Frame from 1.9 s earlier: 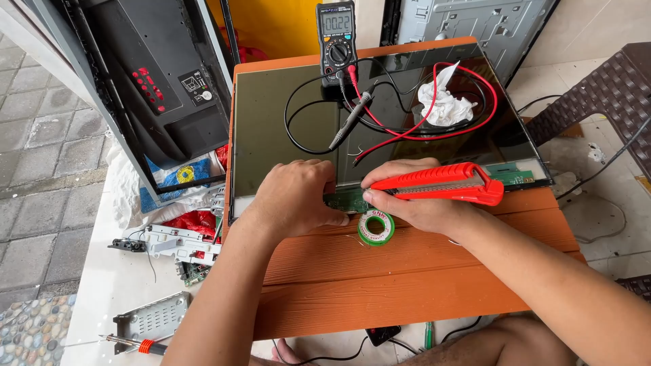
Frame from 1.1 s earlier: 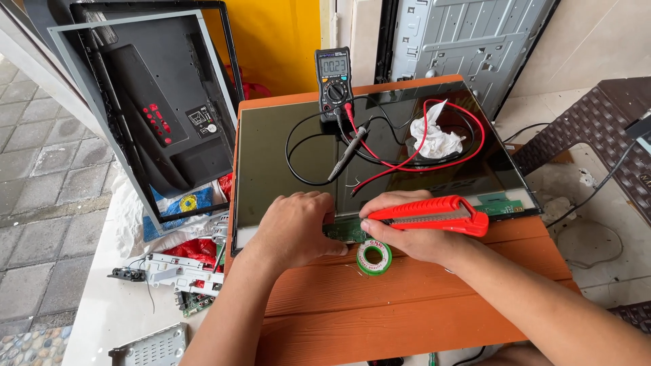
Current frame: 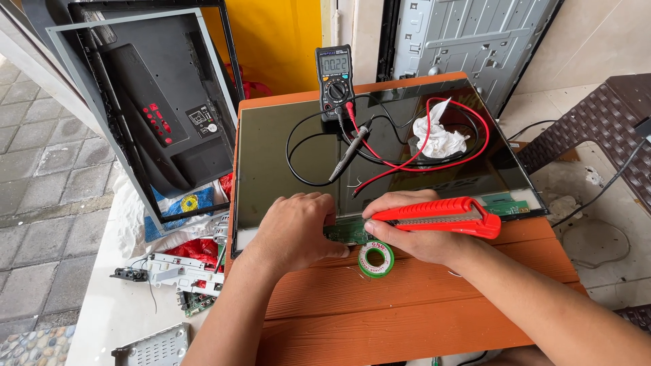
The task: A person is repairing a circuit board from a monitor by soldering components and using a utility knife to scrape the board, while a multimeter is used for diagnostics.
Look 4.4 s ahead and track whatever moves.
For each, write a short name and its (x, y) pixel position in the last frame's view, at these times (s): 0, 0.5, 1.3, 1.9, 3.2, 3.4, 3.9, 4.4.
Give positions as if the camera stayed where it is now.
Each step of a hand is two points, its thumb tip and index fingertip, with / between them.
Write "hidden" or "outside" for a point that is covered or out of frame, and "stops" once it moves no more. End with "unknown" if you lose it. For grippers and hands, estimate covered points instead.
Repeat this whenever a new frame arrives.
red utility knife: (437, 218) (433, 220) (432, 217) (432, 219) (435, 221) (440, 238) (443, 245) (470, 239)
right hand: (373, 224)/(368, 217) (369, 227)/(364, 220) (371, 226)/(366, 219) (369, 228)/(365, 221) (371, 230)/(366, 222) (374, 239)/(357, 208) (383, 249)/(359, 213) (478, 255)/(476, 235)

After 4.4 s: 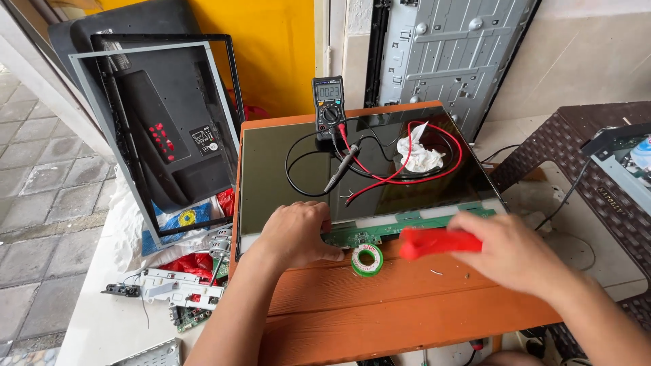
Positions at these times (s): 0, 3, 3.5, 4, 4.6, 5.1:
red utility knife: (448, 242) (432, 265) stops
green solder wire spool: (367, 259) (367, 259) (367, 259) hidden hidden (374, 296)
orange soldering iron: hidden (185, 334) (459, 304) (492, 260) (499, 266) (439, 281)
left hand: (336, 257)/(321, 233) outside outside/(438, 352) (351, 275)/(375, 250) (345, 278)/(350, 266) (389, 305)/(381, 287)
right hand: (454, 254)/(452, 237) outside (456, 347)/(451, 329) (488, 311)/(512, 287) (499, 315)/(504, 277) (413, 333)/(434, 300)

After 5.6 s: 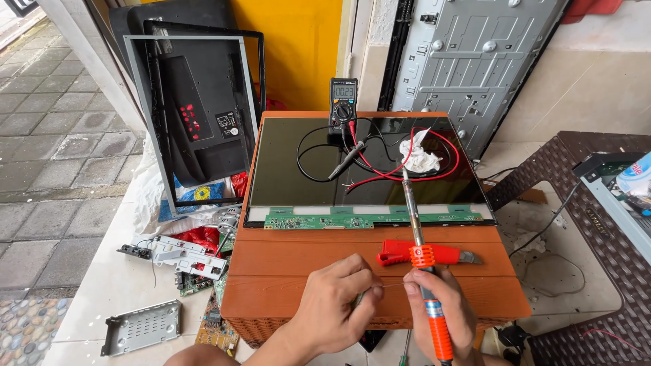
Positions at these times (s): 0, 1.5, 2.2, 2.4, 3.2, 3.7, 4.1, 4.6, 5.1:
orange soldering iron: (422, 256) (457, 194) (431, 225) (431, 224) (406, 231) (404, 232) (404, 233) (401, 235) (398, 241)
left hand: (372, 295)/(377, 297) (335, 215)/(332, 214) (338, 215)/(333, 213) (338, 215)/(333, 214) (339, 222)/(335, 219) stops
right hand: (406, 287)/(417, 276) (479, 199)/(484, 192) (450, 233)/(456, 222) (451, 231)/(457, 220) (420, 239)/(423, 225) (416, 240)/(421, 226) (416, 242)/(419, 227) (410, 247)/(414, 231) (407, 255)/(410, 240)

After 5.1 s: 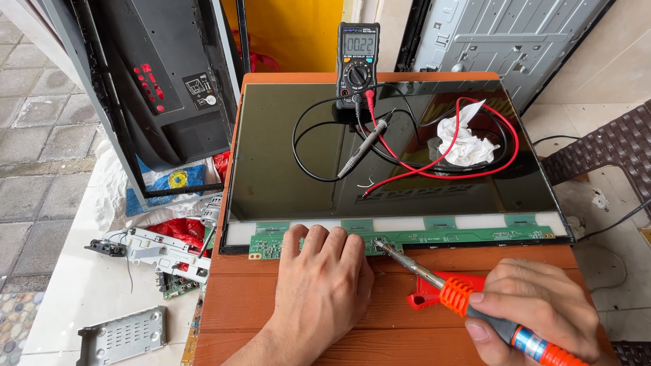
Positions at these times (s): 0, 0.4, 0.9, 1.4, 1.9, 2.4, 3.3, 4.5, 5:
orange soldering iron: (457, 296) (456, 301) (451, 310) (451, 312) (450, 312) (459, 312) outside (507, 252) (466, 209)
right hand: (471, 318)/(480, 301) (466, 324)/(478, 308) (455, 333)/(471, 319) (452, 334)/(470, 320) (452, 335)/(468, 320) (464, 337)/(483, 319) outside (505, 294)/(516, 261) (465, 262)/(453, 227)

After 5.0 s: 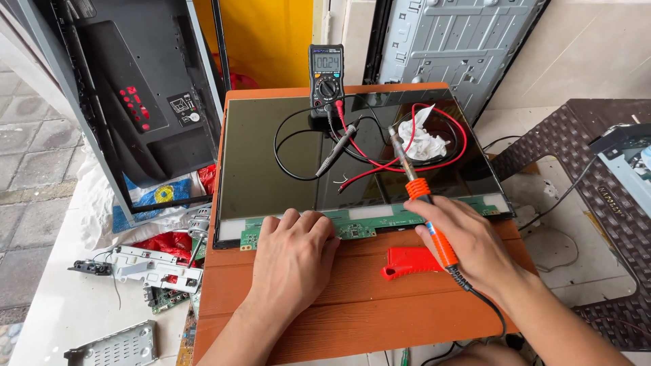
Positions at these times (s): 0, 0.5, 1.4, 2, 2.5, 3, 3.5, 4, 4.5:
orange soldering iron: (418, 189) (428, 180) (472, 213) (450, 255) (430, 266) (426, 266) (426, 271) stops
right hand: (422, 233)/(409, 204) (432, 232)/(419, 194) (477, 249)/(488, 211) (474, 281)/(473, 249) (447, 294)/(448, 257) (441, 294)/(443, 259) (440, 294)/(445, 265) (443, 288)/(445, 267) (444, 287)/(448, 267)

